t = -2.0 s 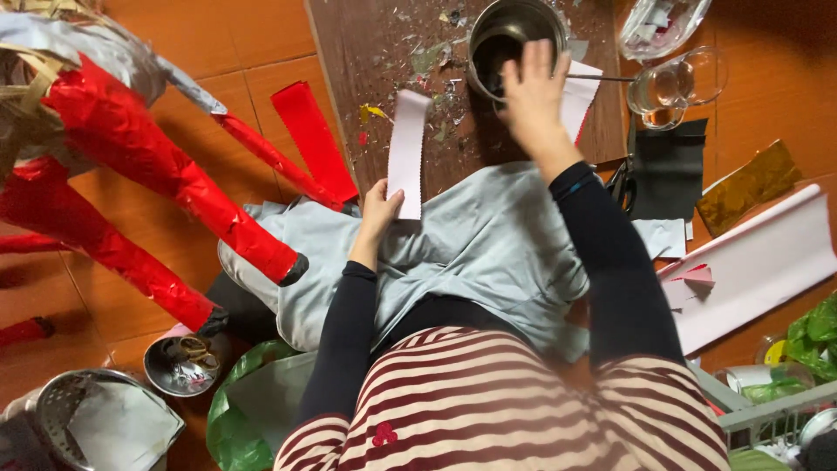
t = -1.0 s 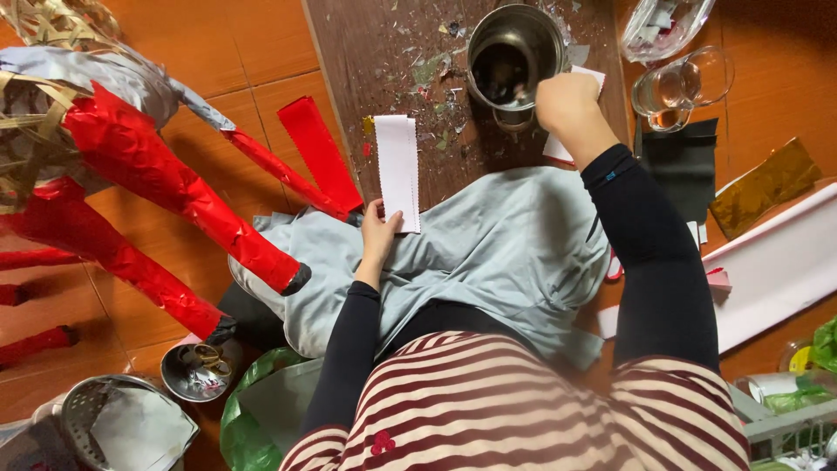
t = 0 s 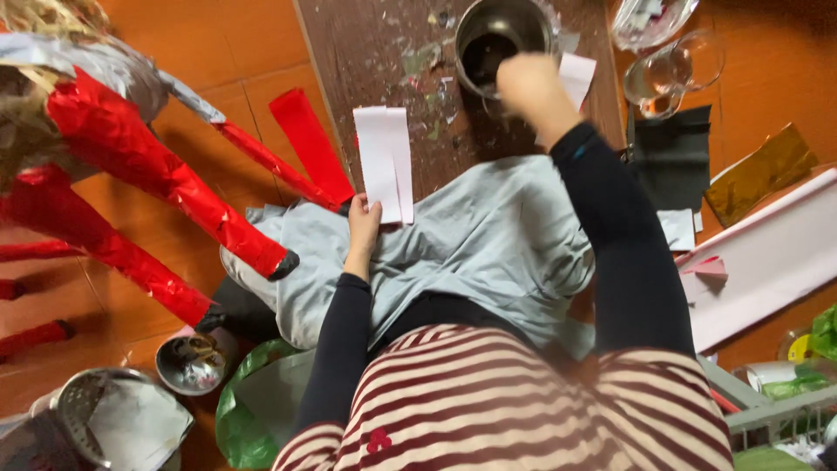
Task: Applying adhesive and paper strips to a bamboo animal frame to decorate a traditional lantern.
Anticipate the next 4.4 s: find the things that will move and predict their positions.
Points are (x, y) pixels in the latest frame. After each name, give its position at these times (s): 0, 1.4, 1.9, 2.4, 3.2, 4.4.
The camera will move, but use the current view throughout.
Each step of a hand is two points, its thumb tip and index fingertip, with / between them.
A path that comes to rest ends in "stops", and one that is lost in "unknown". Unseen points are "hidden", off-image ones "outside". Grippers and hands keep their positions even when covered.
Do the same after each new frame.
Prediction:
wooden stick glue brush: hidden (384, 134) (406, 233) (427, 206) (403, 144) (420, 230)
red paper strip with white back: (377, 165) (397, 162) (402, 154) (395, 156) stops
red paper strip with white back: (402, 165) (420, 138) (433, 145) (424, 145) stops
left hand: (380, 200)/(375, 192) (398, 200)/(404, 195) (399, 189)/(406, 193) (393, 194)/(404, 191) stops
right hand: (519, 81)/(520, 81) (433, 184)/(415, 155) (450, 269)/(437, 246) (464, 239)/(453, 220) (440, 188)/(430, 164) (459, 263)/(445, 242)

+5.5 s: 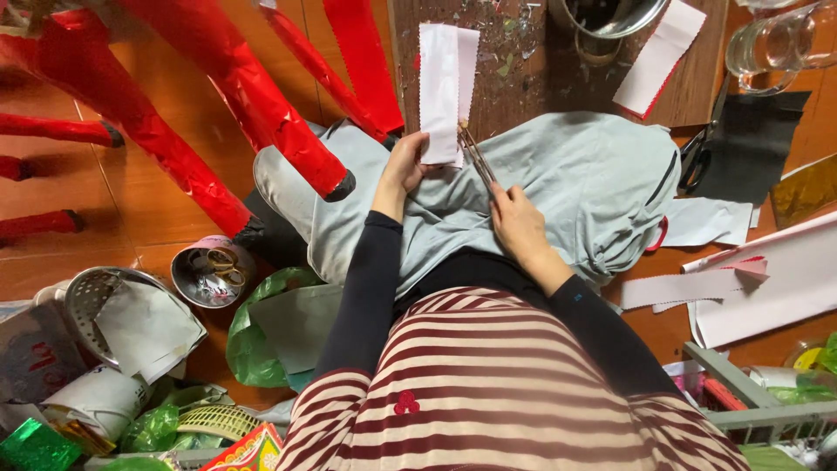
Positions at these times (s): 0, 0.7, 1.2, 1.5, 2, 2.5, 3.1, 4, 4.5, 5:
bamboo animal frame with red legs: (124, 26) (124, 26) (124, 26) (124, 26) (124, 26) (124, 26) outside outside (108, 104) (108, 104)
wooden stick glue brush: (476, 157) (461, 196) (461, 196) (461, 196) (461, 196) (461, 196) (461, 196) (461, 196) (461, 196) (432, 158)
red paper strip with white back: (438, 94) (381, 147) (274, 304) outside outside outside outside outside outside outside
red paper strip with white back: (468, 85) (446, 43) (446, 43) (446, 43) (446, 43) (446, 43) (446, 43) (446, 43) (446, 43) (443, 86)
left hand: (425, 134)/(439, 135) (419, 102)/(436, 94) (398, 128)/(390, 90) (403, 204)/(386, 179) (21, 152)/(73, 139) (2, 51)/(47, 57) (15, 48)/(41, 28) (53, 52)/(71, 7) (218, 159)/(242, 152) (421, 139)/(407, 131)
right hand: (492, 203)/(493, 181) (453, 146)/(435, 134) (420, 143)/(414, 145) (409, 184)/(389, 161) outside outside outside outside (396, 79)/(391, 72) (455, 201)/(459, 168)

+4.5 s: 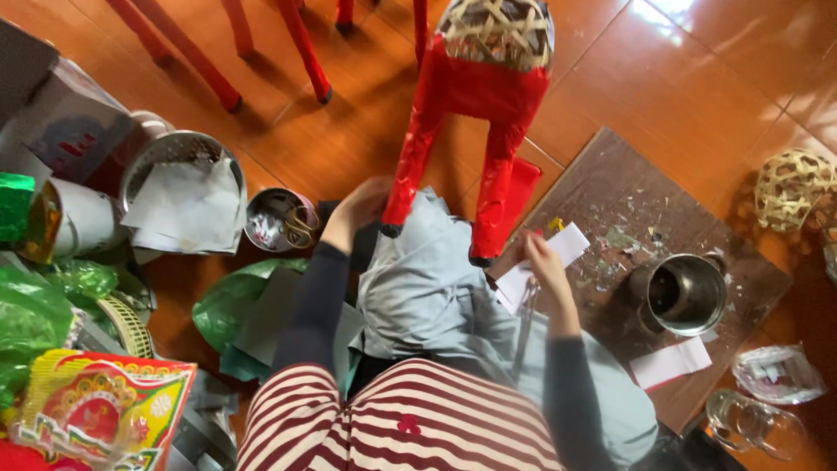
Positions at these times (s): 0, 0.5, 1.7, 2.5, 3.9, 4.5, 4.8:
wooden stick glue brush: (526, 327) (519, 296) (538, 286) (557, 291) (697, 362) stops
red paper strip with white back: (543, 266) (529, 264) (528, 266) (529, 264) (547, 253) (567, 286) (572, 242)
left hand: (403, 182)/(412, 190) (491, 283)/(486, 270) (500, 289)/(498, 291) (492, 280)/(499, 286) (536, 256)/(538, 269) (540, 311)/(551, 280) (497, 256)/(497, 243)
right hand: (529, 240)/(522, 233) (488, 340)/(509, 321) (511, 342)/(523, 318) (522, 347)/(535, 322) (544, 293)/(557, 265) (632, 250)/(626, 248) (688, 207)/(689, 207)

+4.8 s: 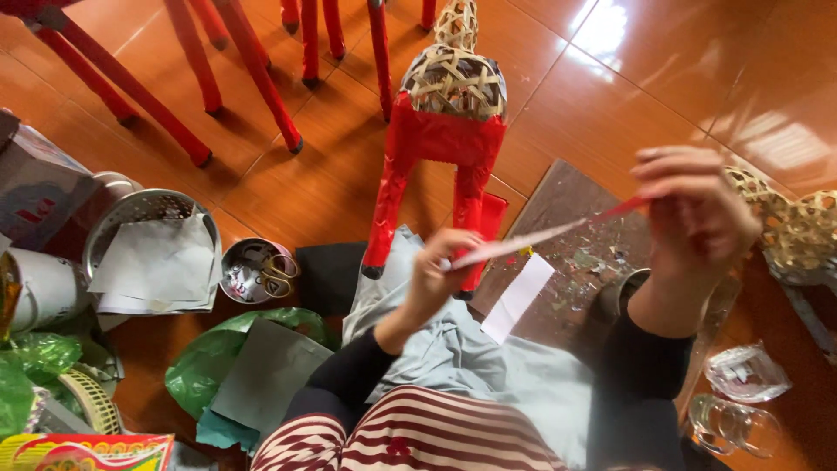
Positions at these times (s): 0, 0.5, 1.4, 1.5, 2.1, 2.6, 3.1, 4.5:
bamboo animal frame with red legs: (449, 115) (449, 115) (446, 117) (446, 116) (446, 104) (453, 112) (484, 151) (484, 151)
wooden stick glue brush: (663, 322) (663, 322) (663, 322) (663, 322) (663, 322) (663, 322) (645, 332) (608, 327)
red paper strip with white back: (543, 235) (482, 105) (459, 108) (459, 107) (456, 95) (459, 104) hidden hidden
red paper strip with white back: (518, 297) (518, 297) (518, 297) (518, 297) (518, 297) (518, 297) (518, 297) (572, 268)
left hand: (478, 260)/(477, 248) (376, 70)/(379, 107) (381, 85)/(394, 103) (380, 85)/(398, 100) (377, 78)/(406, 88) (378, 101)/(404, 108) (400, 313)/(406, 315) (474, 310)/(483, 309)
right hand: (631, 186)/(632, 186) (545, 115)/(530, 126) (504, 122)/(500, 120) (504, 121)/(503, 115) (502, 120)/(500, 91) (514, 137)/(507, 114) (603, 320)/(625, 311) (595, 373)/(586, 364)

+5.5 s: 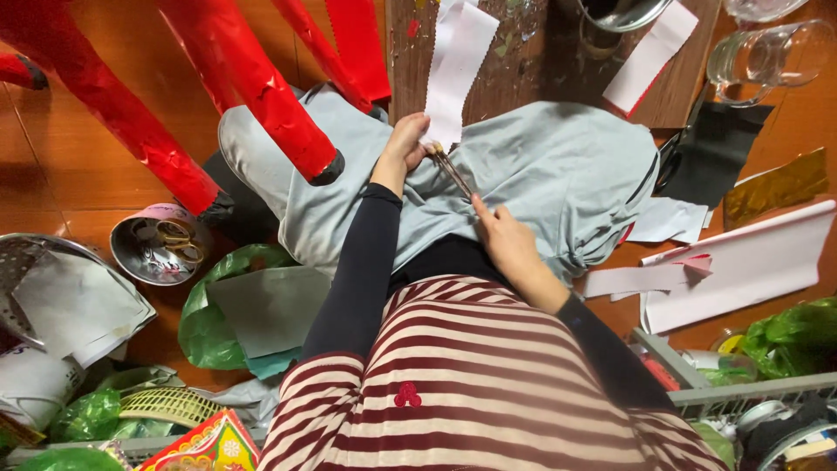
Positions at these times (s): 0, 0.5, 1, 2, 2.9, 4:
wooden stick glue brush: (454, 174) (491, 156) (520, 62) (651, 65) stops
red paper strip with white back: (454, 75) (451, 74) (454, 76) (441, 45) (230, 93) outside
left hand: (428, 117)/(438, 117) (424, 115)/(438, 111) (428, 126)/(437, 121) (422, 71)/(431, 60) (99, 110)/(84, 118) outside
right hand: (485, 222)/(477, 194) (509, 201)/(503, 171) (504, 129)/(510, 86) (548, 39)/(544, 20) (374, 39)/(362, 27) outside

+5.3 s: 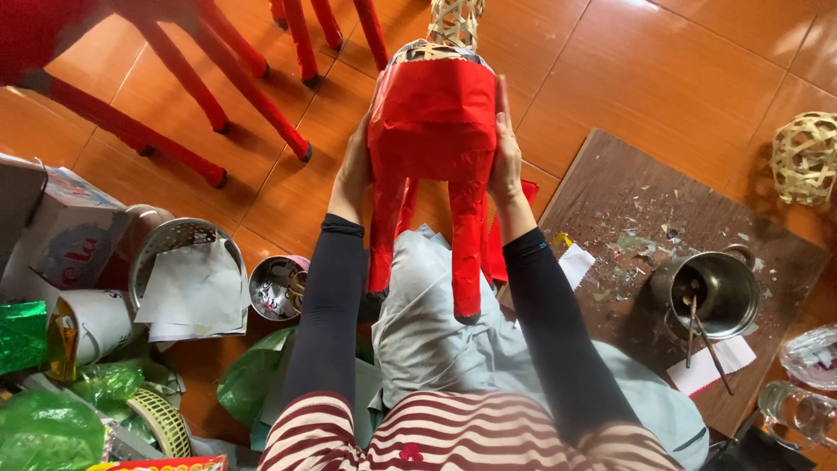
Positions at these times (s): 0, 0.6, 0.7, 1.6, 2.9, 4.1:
bamboo animal frame with red legs: (434, 118) (440, 116) (447, 113) (442, 168) (425, 189) (389, 126)
wooden stick glue brush: (700, 340) (700, 340) (700, 340) (700, 340) (700, 340) (699, 300)
red paper strip with white back: (573, 267) (573, 267) (573, 267) (573, 267) (553, 275) (565, 284)
left hand: (368, 112)/(392, 105) (364, 110)/(384, 98) (360, 135)/(361, 111) (368, 212)/(391, 206) (397, 218)/(398, 212) (500, 302)/(498, 293)
right hand: (500, 114)/(502, 76) (509, 116)/(507, 84) (520, 145)/(512, 125) (459, 231)/(463, 215) (518, 319)/(521, 322) (690, 325)/(692, 323)

